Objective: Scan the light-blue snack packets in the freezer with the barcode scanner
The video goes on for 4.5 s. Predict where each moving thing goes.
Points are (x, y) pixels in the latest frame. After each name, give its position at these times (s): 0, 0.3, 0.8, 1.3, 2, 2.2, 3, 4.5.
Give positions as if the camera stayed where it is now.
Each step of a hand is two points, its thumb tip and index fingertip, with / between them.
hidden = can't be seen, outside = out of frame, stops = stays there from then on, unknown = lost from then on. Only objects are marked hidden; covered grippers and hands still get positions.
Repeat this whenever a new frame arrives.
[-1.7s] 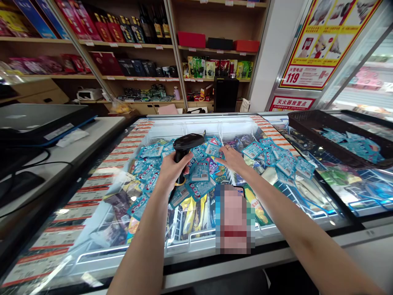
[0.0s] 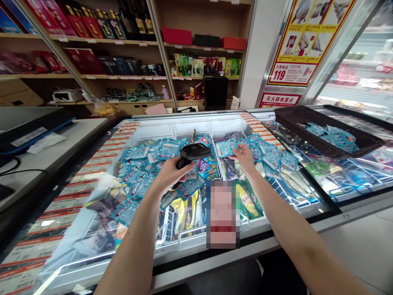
black handheld barcode scanner: (193, 154) (193, 154) (194, 155) (195, 156) (193, 155) (183, 150) (164, 146) (181, 150)
light-blue snack packet: hidden hidden hidden hidden hidden hidden (185, 153) (210, 155)
left hand: (196, 165)/(190, 169) (197, 165)/(191, 169) (198, 166)/(193, 169) (199, 168)/(193, 171) (196, 166)/(191, 169) (189, 160)/(184, 165) (174, 153)/(171, 157) (186, 159)/(181, 165)
right hand: (232, 147)/(236, 147) (233, 147)/(236, 147) (233, 147)/(237, 147) (234, 146)/(238, 146) (236, 145)/(238, 144) (240, 147)/(241, 143) (196, 176)/(190, 164) (207, 162)/(211, 146)

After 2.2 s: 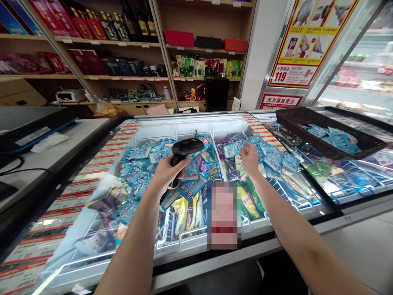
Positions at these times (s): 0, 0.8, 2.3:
black handheld barcode scanner: (185, 151) (166, 146) (183, 150)
light-blue snack packet: hidden (187, 154) (211, 155)
left hand: (191, 160)/(186, 165) (176, 153)/(173, 157) (188, 159)/(183, 165)
right hand: (241, 148)/(243, 144) (197, 177)/(192, 164) (208, 162)/(212, 146)

